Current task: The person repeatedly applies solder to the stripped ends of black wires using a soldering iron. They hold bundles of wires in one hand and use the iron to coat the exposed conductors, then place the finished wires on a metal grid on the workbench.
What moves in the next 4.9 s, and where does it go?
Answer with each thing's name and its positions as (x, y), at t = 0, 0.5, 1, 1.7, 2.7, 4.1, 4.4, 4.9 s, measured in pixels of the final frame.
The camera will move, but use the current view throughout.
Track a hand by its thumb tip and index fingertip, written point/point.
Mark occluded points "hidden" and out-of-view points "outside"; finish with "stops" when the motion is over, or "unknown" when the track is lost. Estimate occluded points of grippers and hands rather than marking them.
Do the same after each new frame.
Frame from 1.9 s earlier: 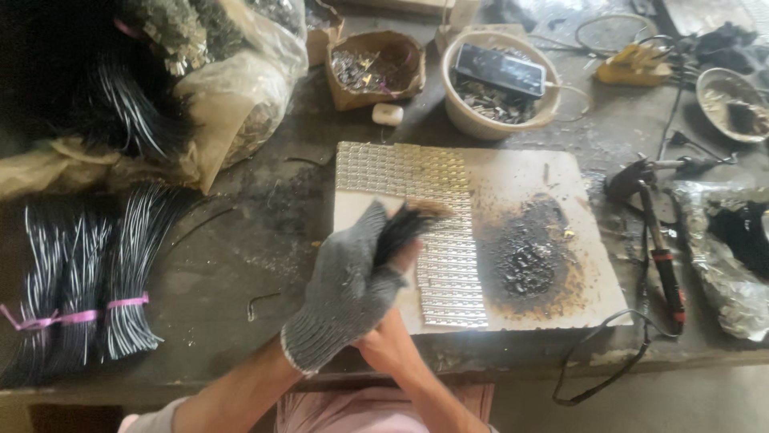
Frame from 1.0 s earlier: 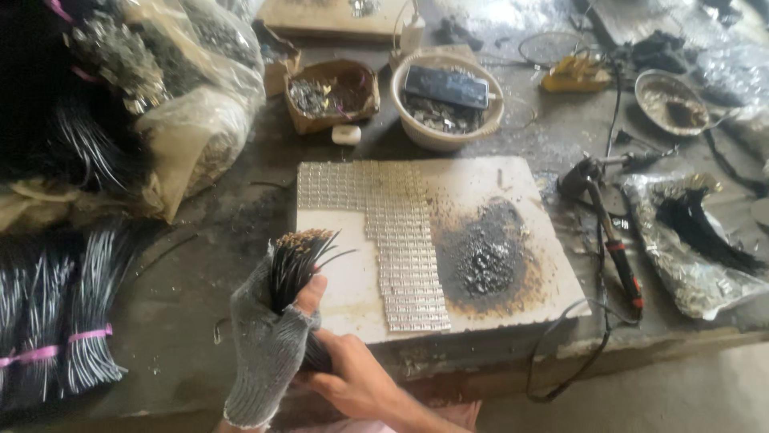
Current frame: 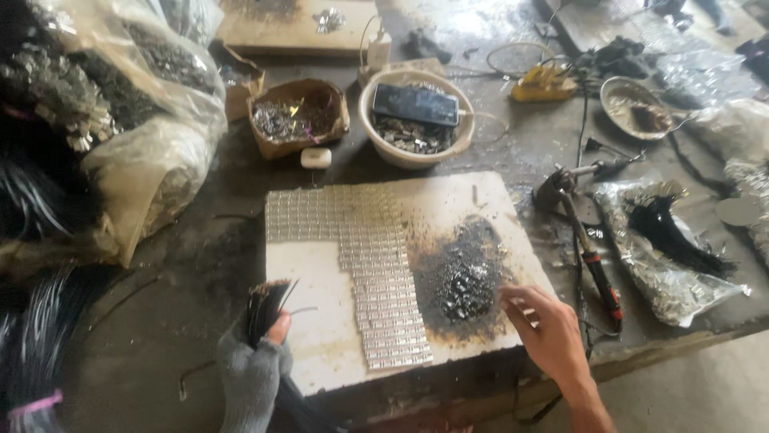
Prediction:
bundle of black wires with stripped ends: (261, 327) (256, 335) (254, 339) (243, 353) (241, 363) (249, 343) stops
left hand: (286, 321)/(283, 318) (282, 329)/(278, 322) (281, 334)/(279, 325) (274, 344)/(265, 336) (272, 355)/(262, 347) (279, 341)/(270, 329) (277, 339)/(269, 330) (281, 334)/(275, 325)
right hand: (507, 304)/(501, 289) (488, 282)/(490, 273) (499, 281)/(484, 260) (490, 318)/(481, 296) (480, 287)/(478, 288) (500, 284)/(494, 279) (514, 292)/(507, 286) (487, 290)/(468, 283)

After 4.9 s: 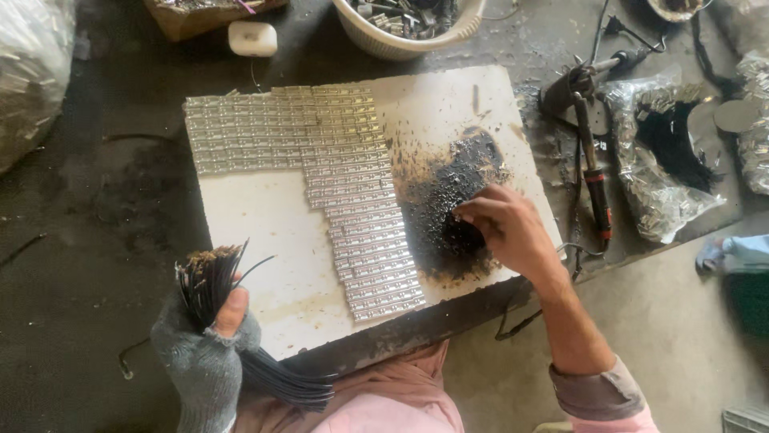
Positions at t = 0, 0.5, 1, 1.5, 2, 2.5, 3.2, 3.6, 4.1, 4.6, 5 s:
soldering iron with red and black handle: (592, 173) (592, 173) (592, 173) (591, 172) (614, 212) (579, 201) (562, 193) (564, 256) (571, 272) (567, 259) (576, 253)
left hand: (243, 292)/(233, 281) (246, 289)/(234, 280) (240, 292)/(225, 275) (241, 289)/(229, 274) (254, 290)/(247, 281) (256, 288)/(247, 279) (259, 288)/(249, 277) (259, 292)/(249, 280) (250, 293)/(244, 285) (253, 295)/(248, 284) (257, 293)/(252, 282)
right hand: (480, 217)/(460, 211) (467, 217)/(457, 210) (471, 212)/(457, 204) (588, 185)/(598, 173) (637, 204)/(639, 199) (609, 192)/(599, 187) (555, 186)/(583, 178) (529, 234)/(541, 230) (558, 255)/(554, 247) (567, 252)/(553, 240) (584, 247)/(569, 238)

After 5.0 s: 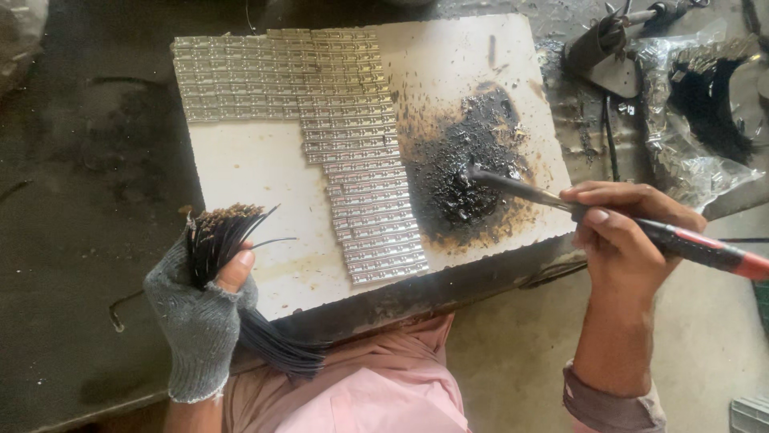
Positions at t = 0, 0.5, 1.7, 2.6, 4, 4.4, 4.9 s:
bundle of black wires with stripped ends: (209, 259) (210, 263) (231, 277) (235, 283) (308, 296) (310, 295) (285, 309)
soldering iron with red and black handle: (595, 218) (585, 219) (591, 212) (589, 209) (466, 321) (457, 339) (615, 249)
left hand: (250, 251)/(245, 239) (247, 256)/(246, 244) (270, 261)/(262, 259) (271, 267)/(264, 266) (316, 296)/(308, 286) (317, 298)/(304, 289) (302, 300)/(298, 294)
right hand: (604, 212)/(588, 202) (593, 215)/(577, 207) (601, 202)/(584, 192) (605, 198)/(591, 187) (490, 316)/(479, 297) (469, 336)/(459, 319) (640, 265)/(622, 251)

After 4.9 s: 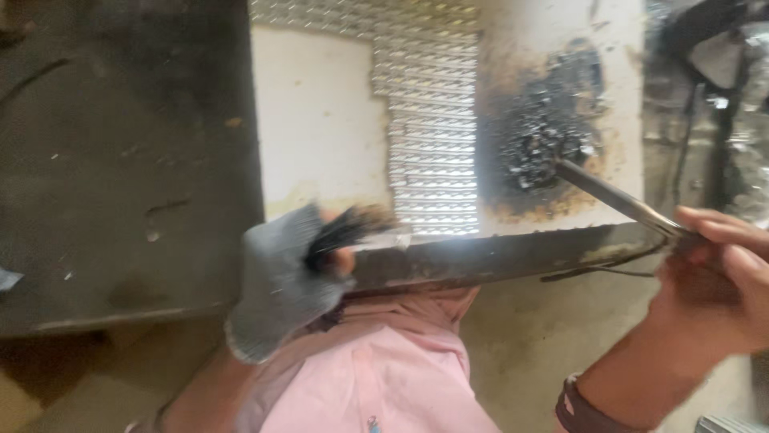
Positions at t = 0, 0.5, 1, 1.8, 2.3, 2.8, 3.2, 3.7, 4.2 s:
bundle of black wires with stripped ends: (327, 247) (269, 227) (336, 220) (360, 217) (352, 224) (359, 222) (360, 222) (354, 219) (319, 233)
soldering iron with red and black handle: (693, 244) (667, 203) (588, 278) (547, 273) (565, 274) (549, 275) (547, 273) (548, 246) (693, 224)
left hand: (346, 241)/(342, 234) (306, 216)/(304, 200) (365, 220)/(356, 212) (362, 222)/(356, 213) (366, 219)/(358, 214) (360, 225)/(362, 212) (362, 225)/(360, 213) (360, 225)/(350, 217) (343, 217)/(339, 214)
right hand: (711, 267)/(692, 249) (698, 213)/(675, 197) (605, 270)/(613, 285) (541, 271)/(559, 274) (546, 267)/(586, 269) (536, 276)/(557, 264) (532, 268)/(555, 253) (569, 235)/(551, 231) (724, 237)/(702, 226)

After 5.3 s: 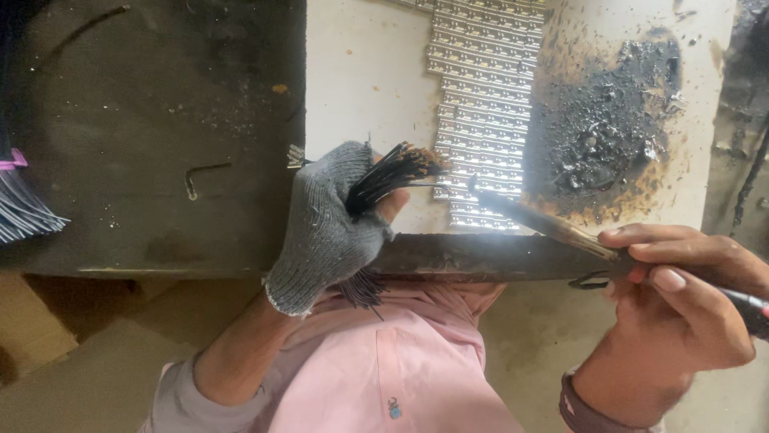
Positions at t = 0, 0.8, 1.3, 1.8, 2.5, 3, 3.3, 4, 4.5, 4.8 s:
bundle of black wires with stripped ends: (370, 190) (363, 193) (375, 195) (380, 191) (325, 198) (372, 179) (389, 172) (393, 169) (374, 175) (385, 175)
soldering iron with red and black handle: (637, 269) (632, 273) (605, 264) (581, 269) (740, 235) (684, 260) (598, 252) (652, 233) (735, 224) (705, 242)
left hand: (400, 190)/(387, 184) (399, 188)/(395, 179) (405, 184)/(397, 177) (399, 191)/(389, 184) (351, 170)/(352, 158) (408, 170)/(403, 166) (406, 172)/(396, 166) (407, 176)/(396, 170) (396, 166)/(387, 162) (401, 173)/(394, 171)
right hand: (678, 262)/(668, 277) (646, 250)/(657, 233) (610, 244)/(627, 260) (590, 259)/(578, 253) outside/(760, 242) (717, 260)/(711, 263) (609, 233)/(618, 250) (671, 239)/(652, 233) outside/(755, 228) (716, 247)/(714, 239)

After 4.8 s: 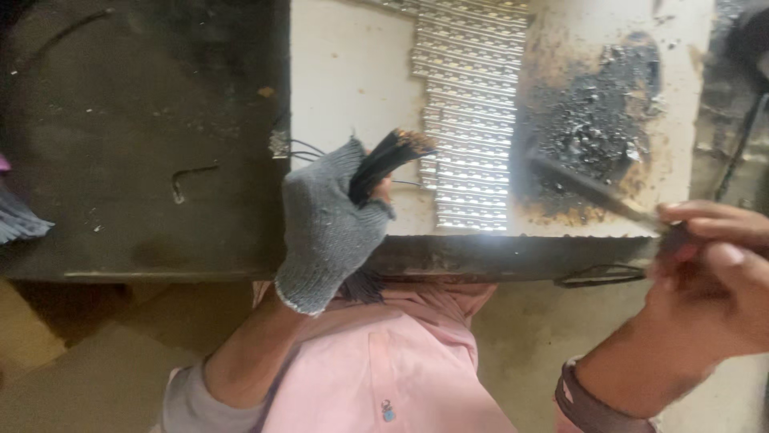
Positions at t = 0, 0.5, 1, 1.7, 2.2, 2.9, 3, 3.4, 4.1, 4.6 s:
bundle of black wires with stripped ends: (371, 177) (382, 174) (385, 174) (181, 142) (356, 161) (378, 156) (380, 156) (379, 153) (215, 134) (351, 146)
soldering iron with red and black handle: (685, 242) (571, 246) (597, 232) (716, 227) (667, 257) (574, 229) (575, 227) (571, 205) (719, 228) (663, 240)
left hand: (387, 175)/(380, 174) (389, 182)/(378, 174) (390, 184)/(380, 176) (237, 117)/(222, 96) (390, 159)/(384, 160) (388, 162)/(378, 162) (388, 164)/(378, 165) (383, 165)/(376, 160) (258, 106)/(248, 83) (381, 141)/(375, 143)
right hand: (696, 246)/(694, 238) (590, 242)/(578, 226) (605, 228)/(607, 242) (756, 237)/(735, 234) (670, 256)/(701, 263) (576, 215)/(583, 221) (573, 210)/(582, 214) (599, 198)/(590, 203) outside/(742, 247) (682, 244)/(688, 254)

